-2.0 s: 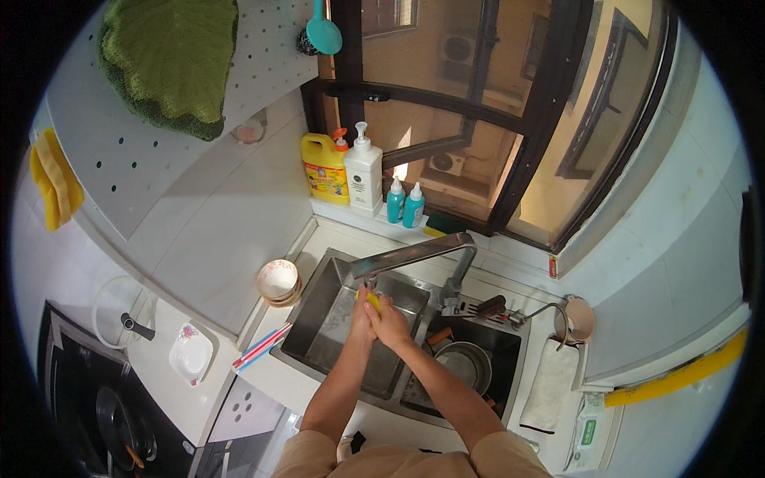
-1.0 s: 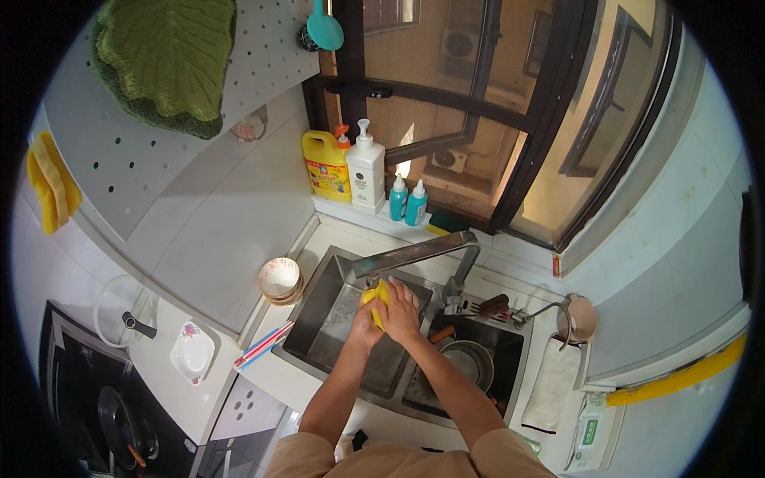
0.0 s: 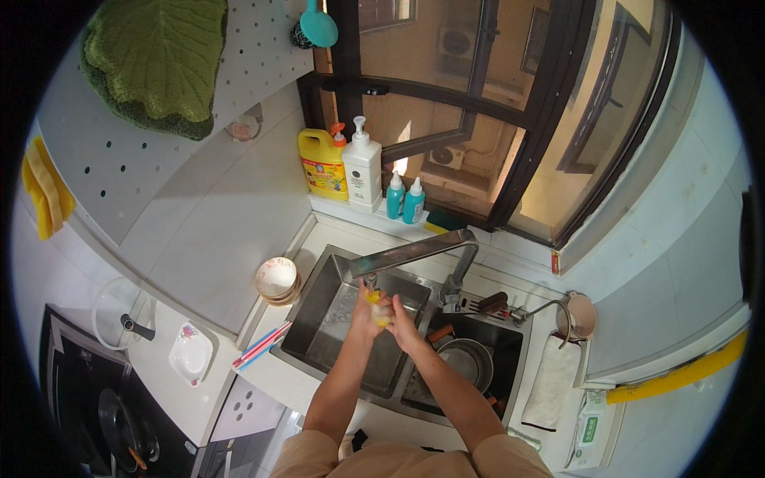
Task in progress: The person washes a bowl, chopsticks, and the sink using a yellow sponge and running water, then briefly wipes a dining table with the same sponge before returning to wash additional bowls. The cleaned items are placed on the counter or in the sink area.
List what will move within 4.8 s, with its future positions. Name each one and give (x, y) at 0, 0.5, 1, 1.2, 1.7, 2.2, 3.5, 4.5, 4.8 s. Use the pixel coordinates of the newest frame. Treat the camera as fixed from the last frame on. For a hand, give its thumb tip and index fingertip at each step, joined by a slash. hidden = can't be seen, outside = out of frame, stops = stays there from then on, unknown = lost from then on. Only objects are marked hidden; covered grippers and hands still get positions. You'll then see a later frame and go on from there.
yellow sponge: (379, 310) (373, 299) (370, 304) (373, 306) (375, 320) (385, 319) outside hidden hidden
left hand: (366, 283)/(376, 292) (351, 283)/(380, 275) (348, 289)/(375, 280) (353, 288)/(381, 281) (363, 299)/(383, 305) (396, 324)/(385, 310) unknown
right hand: (397, 296)/(382, 299) (400, 298)/(386, 295) (451, 316)/(455, 317) (466, 292)/(473, 294) (400, 327)/(408, 311) (401, 363)/(400, 349) outside unknown

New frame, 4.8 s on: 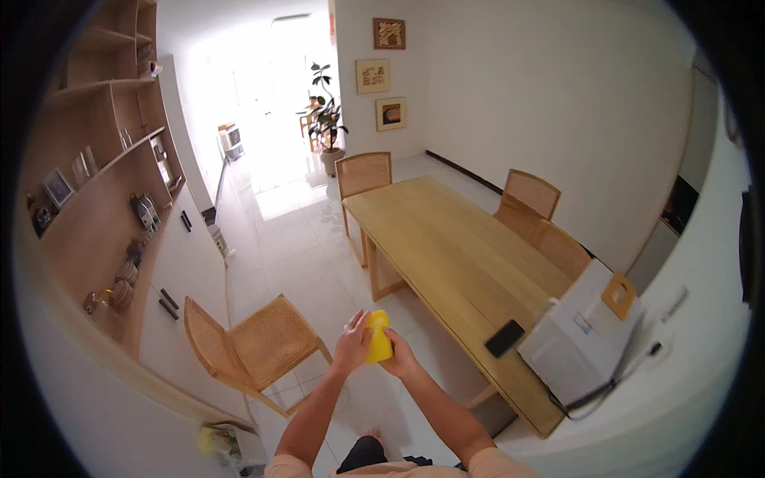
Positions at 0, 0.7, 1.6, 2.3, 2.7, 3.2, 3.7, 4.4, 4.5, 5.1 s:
yellow sponge: (379, 336) (398, 219) (404, 199) (400, 204) (386, 208) (387, 196) (391, 206) (383, 210) (383, 209) (429, 200)
left hand: (370, 331)/(367, 313) (382, 221)/(384, 216) (375, 205)/(377, 206) (380, 198)/(383, 201) (383, 203)/(385, 206) (380, 196)/(382, 195) (383, 211)/(385, 210) (364, 210)/(367, 209) stops
right hand: (387, 329)/(375, 327) (405, 216)/(401, 216) (404, 201)/(405, 199) (405, 202)/(402, 202) (391, 205)/(388, 208) (391, 197)/(388, 195) (389, 209)/(392, 206) (381, 212)/(383, 211) (380, 211)/(382, 209) (426, 200)/(428, 200)

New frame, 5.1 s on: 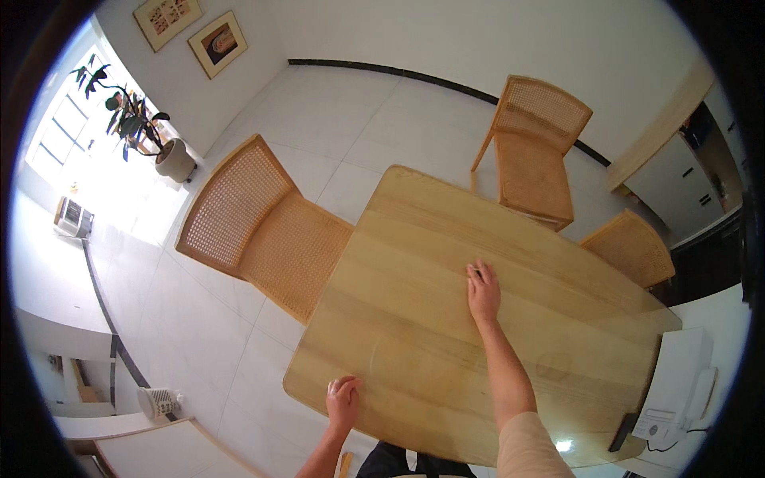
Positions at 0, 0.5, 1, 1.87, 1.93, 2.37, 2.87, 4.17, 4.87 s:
yellow sponge: (477, 274) (478, 290) (479, 260) (376, 381) (408, 337) (429, 375) (485, 359) (532, 394) (584, 452)
left hand: (352, 389)/(357, 385) (342, 381)/(348, 379) (329, 374)/(334, 370) (309, 383)/(315, 380) (309, 384)/(315, 381) (319, 379)/(325, 376) (357, 394)/(364, 391) (485, 438)/(492, 437) (572, 457)/(573, 458)
right hand: (472, 277)/(474, 270) (470, 294)/(467, 286) (470, 264)/(471, 254) (375, 370)/(366, 359) (402, 338)/(396, 327) (419, 371)/(413, 359) (477, 363)/(472, 352) (537, 394)/(539, 381) (581, 452)/(586, 443)

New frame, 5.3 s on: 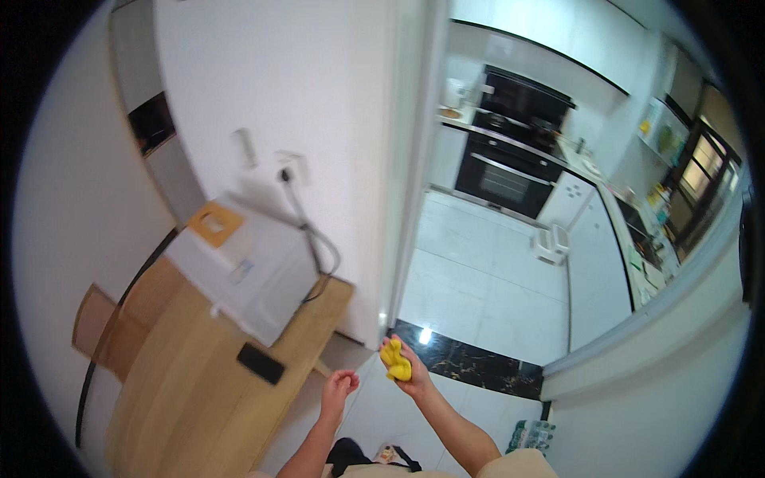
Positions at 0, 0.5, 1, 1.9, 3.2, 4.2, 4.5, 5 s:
yellow sponge: (396, 360) (538, 244) (582, 212) (625, 207) (635, 219) (634, 223) (635, 225) (638, 217)
left hand: (348, 380)/(351, 374) (537, 245)/(533, 226) (582, 212)/(580, 200) (626, 199)/(626, 204) (638, 217)/(638, 220) (637, 220)/(639, 223) (638, 219)/(638, 225) (640, 211)/(643, 216)
right hand: (400, 352)/(393, 337) (547, 238)/(538, 228) (593, 213)/(582, 203) (631, 210)/(629, 210) (637, 220)/(637, 224) (635, 219)/(636, 224) (637, 222)/(634, 225) (642, 219)/(640, 224)

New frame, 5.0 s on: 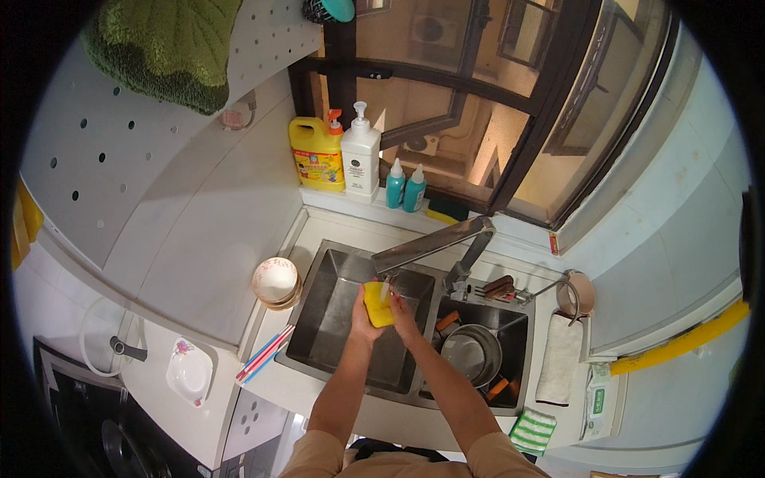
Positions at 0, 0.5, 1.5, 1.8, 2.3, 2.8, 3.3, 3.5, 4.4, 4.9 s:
yellow sponge: (379, 304) (385, 302) (382, 325) (378, 316) (382, 308) (369, 304) (375, 305) (376, 306) (369, 317) (382, 312)
left hand: (361, 286)/(383, 285) (380, 283)/(387, 287) (382, 307)/(381, 311) (374, 297)/(376, 303) (361, 284)/(373, 291) (360, 295)/(367, 295) (357, 288)/(366, 292) (363, 291)/(370, 295) (361, 299)/(373, 304) (371, 288)/(383, 301)
right hand: (391, 295)/(388, 290) (394, 312)/(402, 292) (374, 303)/(382, 310) (374, 302)/(378, 301) (387, 291)/(388, 299) (372, 309)/(376, 290) (377, 296)/(375, 296) (375, 304)/(380, 297) (359, 309)/(364, 308) (377, 296)/(382, 298)

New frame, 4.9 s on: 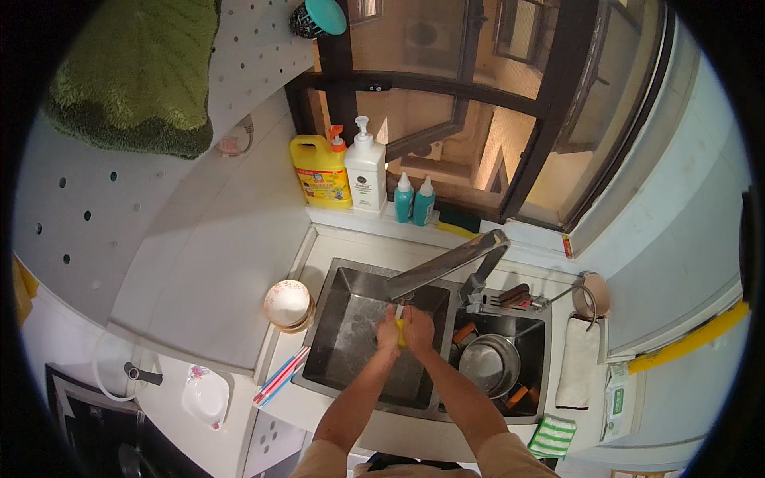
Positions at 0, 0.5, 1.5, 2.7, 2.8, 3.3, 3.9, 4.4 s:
yellow sponge: (402, 327) (386, 325) (399, 345) (422, 349) (422, 351) (424, 344) (436, 351) (483, 327)
white bowl with floral rim: (287, 302) (287, 302) (286, 304) (396, 322) (400, 324) (402, 321) (409, 330) (401, 327)
left hand: (390, 304)/(402, 316) (379, 306)/(393, 308) (299, 317)/(296, 308) (393, 351)/(397, 345) (395, 352)/(399, 345) (397, 347)/(395, 331) (392, 335)/(402, 326) (381, 332)/(389, 323)
right hand: (396, 312)/(401, 314) (384, 319)/(380, 314) (388, 327)/(390, 330) (416, 323)/(408, 325) (417, 324)/(410, 326) (417, 321)/(410, 317) (434, 325)/(422, 331) (490, 306)/(491, 309)

